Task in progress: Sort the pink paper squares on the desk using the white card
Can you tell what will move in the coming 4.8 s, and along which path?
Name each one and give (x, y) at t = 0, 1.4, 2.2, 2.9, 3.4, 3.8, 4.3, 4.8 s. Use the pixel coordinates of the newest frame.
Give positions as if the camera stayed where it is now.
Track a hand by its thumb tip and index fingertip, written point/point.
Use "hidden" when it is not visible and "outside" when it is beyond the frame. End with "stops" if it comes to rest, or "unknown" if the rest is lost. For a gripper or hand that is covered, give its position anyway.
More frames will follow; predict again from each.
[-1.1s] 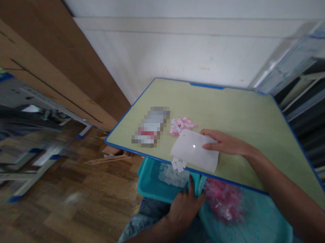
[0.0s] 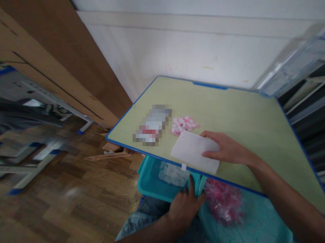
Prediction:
white card: (196, 153) (200, 157) (218, 122) (208, 122) (193, 131) (196, 130) (181, 121) (211, 134)
pile of pink and white paper squares: (184, 125) (184, 125) (184, 125) (183, 130) (184, 132) (186, 133) (188, 135) (208, 148)
right hand: (205, 155)/(199, 144) (209, 158)/(202, 147) (225, 128)/(224, 124) (218, 128)/(210, 124) (207, 137)/(197, 133) (213, 128)/(201, 127) (192, 118)/(185, 121) (220, 128)/(218, 133)

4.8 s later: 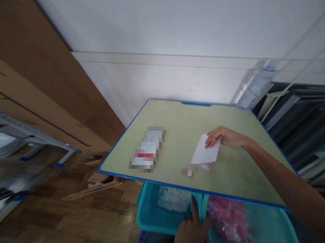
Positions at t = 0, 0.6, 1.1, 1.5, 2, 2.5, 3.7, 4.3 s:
white card: (206, 150) (219, 139) (208, 158) (215, 158) (215, 156) (216, 159) (236, 147) (255, 167)
pile of pink and white paper squares: (206, 164) (209, 155) (210, 147) stops
right hand: (212, 143)/(211, 148) (225, 138)/(223, 137) (217, 153)/(210, 149) (221, 152)/(216, 149) (221, 153)/(215, 151) (220, 153)/(216, 151) (247, 151)/(244, 147) (270, 167)/(259, 165)

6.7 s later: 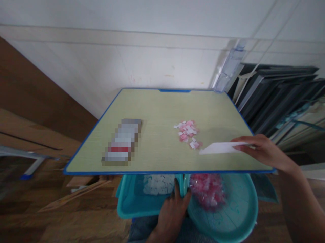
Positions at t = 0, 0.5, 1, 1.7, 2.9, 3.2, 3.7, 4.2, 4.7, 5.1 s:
white card: (222, 147) (227, 148) (204, 158) (186, 162) (224, 147) (222, 147) (226, 150) (222, 149) (212, 145) (207, 144)
white paper square: (200, 152) (202, 160) (183, 167) hidden hidden hidden hidden hidden hidden hidden
translucent pink square: hidden hidden hidden hidden hidden (201, 157) (204, 164) stops
right hand: (238, 148)/(231, 146) (241, 150)/(234, 148) (217, 157)/(208, 154) (197, 160)/(191, 156) (238, 150)/(231, 147) (236, 150)/(229, 147) (241, 152)/(233, 149) (237, 150)/(229, 147) (225, 146)/(218, 145) (217, 145)/(209, 143)

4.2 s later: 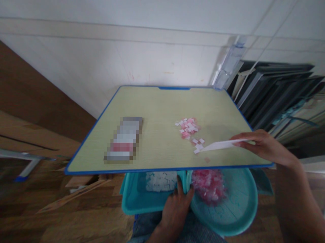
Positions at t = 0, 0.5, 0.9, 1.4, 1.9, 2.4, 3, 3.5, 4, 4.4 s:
white card: (223, 144) (215, 141) (210, 140) (194, 138) (208, 141) (217, 152) (205, 152) (213, 154) (210, 152) (205, 157)
right hand: (239, 146)/(231, 143) (227, 141)/(220, 141) (220, 140)/(212, 139) (204, 138)/(194, 136) (219, 144)/(210, 143) (229, 151)/(219, 151) (225, 152)/(210, 150) (231, 150)/(214, 149) (231, 149)/(214, 150) (220, 155)/(206, 156)

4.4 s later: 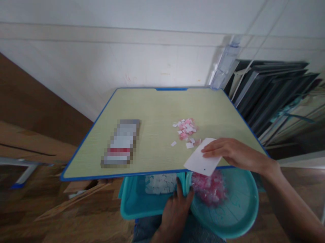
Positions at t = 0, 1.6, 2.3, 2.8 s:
white card: (203, 158) (236, 152) (233, 155) (181, 159)
white paper square: (200, 141) (200, 141) (213, 155) (167, 165)
right hand: (218, 155)/(204, 157) (256, 158)/(240, 152) (255, 159)/(239, 154) (201, 157)/(189, 155)

